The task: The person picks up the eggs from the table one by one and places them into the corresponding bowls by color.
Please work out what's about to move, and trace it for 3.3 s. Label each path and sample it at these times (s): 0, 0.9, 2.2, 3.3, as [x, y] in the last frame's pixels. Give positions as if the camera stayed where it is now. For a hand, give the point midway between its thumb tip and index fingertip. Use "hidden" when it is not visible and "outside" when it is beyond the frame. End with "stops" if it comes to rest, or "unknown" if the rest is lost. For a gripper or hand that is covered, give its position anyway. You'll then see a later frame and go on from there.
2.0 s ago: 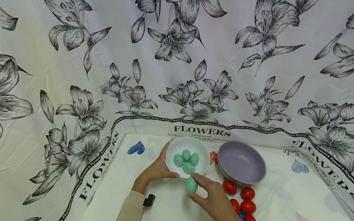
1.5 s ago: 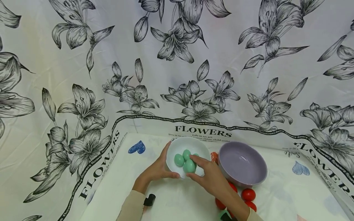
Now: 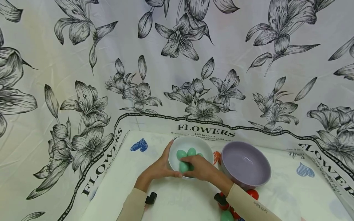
right hand: [177, 168] [177, 169] [190, 164] [225, 183]

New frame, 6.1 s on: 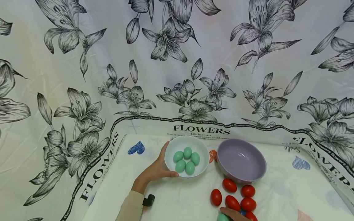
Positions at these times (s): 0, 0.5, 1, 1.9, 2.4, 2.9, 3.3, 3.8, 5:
mint green egg: [222, 217] [223, 205] [219, 185] [188, 155] stops
right hand: outside [214, 205] [212, 187] [183, 157] [180, 157] [180, 159] [180, 160] [181, 159] [242, 150]

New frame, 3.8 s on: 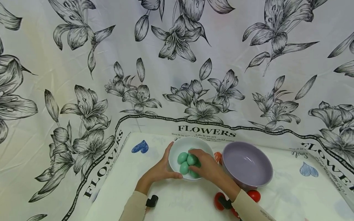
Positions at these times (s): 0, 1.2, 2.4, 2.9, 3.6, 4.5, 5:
left hand: [173, 159] [173, 159] [173, 160] [173, 159] [207, 187] [223, 201] [222, 200]
right hand: [186, 160] [248, 154] [264, 168] stops

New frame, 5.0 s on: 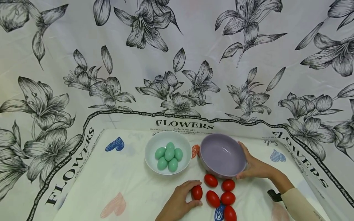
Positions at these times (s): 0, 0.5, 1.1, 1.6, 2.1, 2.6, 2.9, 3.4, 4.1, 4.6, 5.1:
red egg: [197, 192] [198, 190] [205, 158] [218, 148] [219, 150] [218, 152] [218, 153] [218, 154] [221, 154] [229, 158] [229, 158]
left hand: [199, 194] [201, 192] [206, 159] [217, 149] [219, 151] [216, 153] [214, 154] [213, 155] [219, 151] [209, 170] [214, 196]

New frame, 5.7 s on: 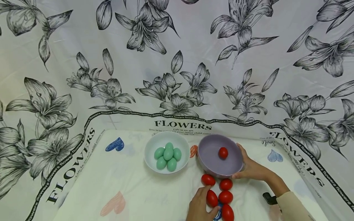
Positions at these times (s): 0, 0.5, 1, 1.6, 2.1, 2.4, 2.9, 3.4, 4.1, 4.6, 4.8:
red egg: [212, 198] [212, 199] [214, 185] [216, 163] [216, 151] [217, 151] [220, 151] [218, 153] [218, 153] [214, 154] [214, 154]
left hand: [214, 198] [214, 199] [216, 185] [217, 164] [216, 152] [217, 152] [219, 152] [216, 154] [215, 156] [222, 149] [224, 150]

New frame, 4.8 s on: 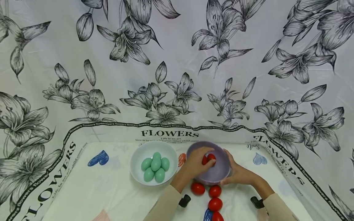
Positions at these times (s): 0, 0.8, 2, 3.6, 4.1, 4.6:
red egg: [217, 217] [217, 217] [219, 218] hidden [211, 198] [202, 176]
left hand: [211, 156] [219, 211] outside unknown

